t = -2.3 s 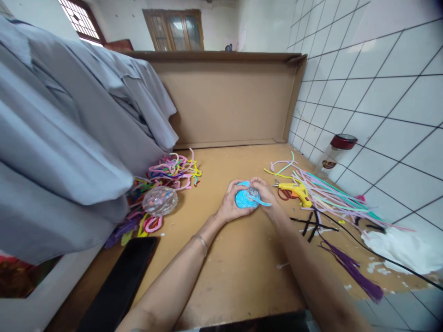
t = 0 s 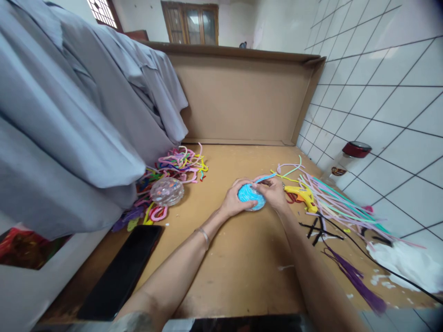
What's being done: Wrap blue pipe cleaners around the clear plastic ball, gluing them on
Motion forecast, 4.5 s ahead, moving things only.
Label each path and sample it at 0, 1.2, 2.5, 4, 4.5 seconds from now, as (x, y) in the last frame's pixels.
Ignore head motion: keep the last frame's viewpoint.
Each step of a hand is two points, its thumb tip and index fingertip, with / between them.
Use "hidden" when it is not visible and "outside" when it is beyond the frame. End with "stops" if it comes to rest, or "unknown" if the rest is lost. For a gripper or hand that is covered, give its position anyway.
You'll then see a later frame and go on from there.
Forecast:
yellow hot glue gun: (303, 194) (303, 194) (303, 194) (308, 177) (279, 173)
left hand: (257, 203)/(253, 184) (257, 204)/(253, 185) (256, 206)/(250, 185) (253, 195)/(244, 178) (253, 195)/(244, 178)
right hand: (252, 185)/(253, 184) (251, 181)/(255, 182) (252, 186)/(252, 179) (301, 184)/(315, 184) (276, 181)/(283, 179)

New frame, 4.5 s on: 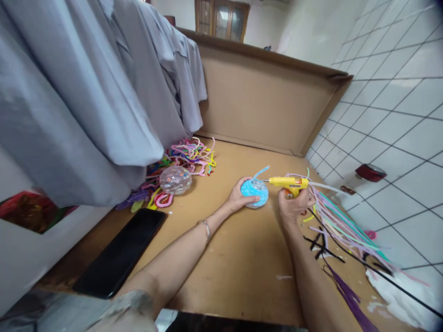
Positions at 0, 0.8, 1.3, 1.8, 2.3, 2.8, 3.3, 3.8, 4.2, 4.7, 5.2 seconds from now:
yellow hot glue gun: (290, 184) (285, 186) (284, 185) (285, 185) (285, 185) (285, 185) (285, 185) (284, 185) (287, 184) (294, 194) (295, 199)
right hand: (284, 191)/(292, 190) (283, 194)/(287, 192) (283, 194)/(287, 191) (284, 193)/(288, 191) (285, 194)/(287, 192) (284, 193)/(287, 191) (285, 193)/(288, 192) (285, 194)/(288, 191) (286, 193)/(290, 190) (292, 200)/(300, 199) (296, 200)/(305, 199)

